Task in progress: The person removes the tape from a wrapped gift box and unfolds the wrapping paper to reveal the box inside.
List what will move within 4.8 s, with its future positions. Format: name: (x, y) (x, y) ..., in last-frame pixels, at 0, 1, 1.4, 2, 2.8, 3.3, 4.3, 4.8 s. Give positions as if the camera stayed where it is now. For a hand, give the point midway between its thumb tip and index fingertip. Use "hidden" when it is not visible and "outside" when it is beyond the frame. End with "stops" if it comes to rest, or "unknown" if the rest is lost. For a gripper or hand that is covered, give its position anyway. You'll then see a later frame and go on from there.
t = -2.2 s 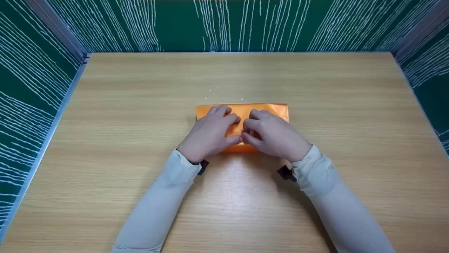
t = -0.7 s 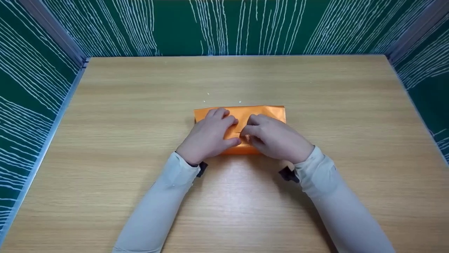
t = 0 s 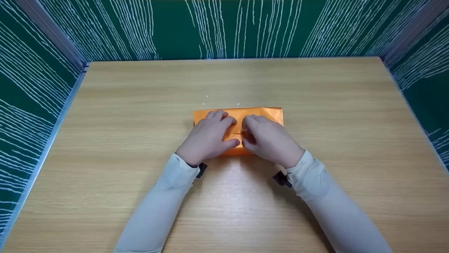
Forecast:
small strip of clear tape: (243, 136) (246, 137) (245, 137) (245, 138) (250, 124) (246, 136) (236, 76) (236, 76)
right hand: (254, 136) (260, 137) (256, 140) (258, 140) (261, 124) (256, 138) (269, 138) (275, 118)

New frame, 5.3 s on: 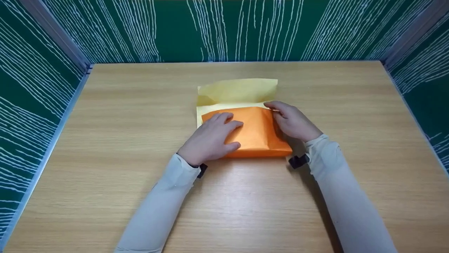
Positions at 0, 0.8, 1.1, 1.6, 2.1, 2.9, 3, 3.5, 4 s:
orange wrapping paper with pale yellow inside: (243, 126) (240, 126) (240, 127) (239, 141) (244, 160) (245, 154) stops
left hand: (250, 133) (220, 107) (221, 117) (227, 143) (227, 151) (230, 156) stops
right hand: (275, 108) (273, 111) (274, 110) (273, 111) (270, 121) (278, 147) (278, 149) (278, 155) (275, 156)

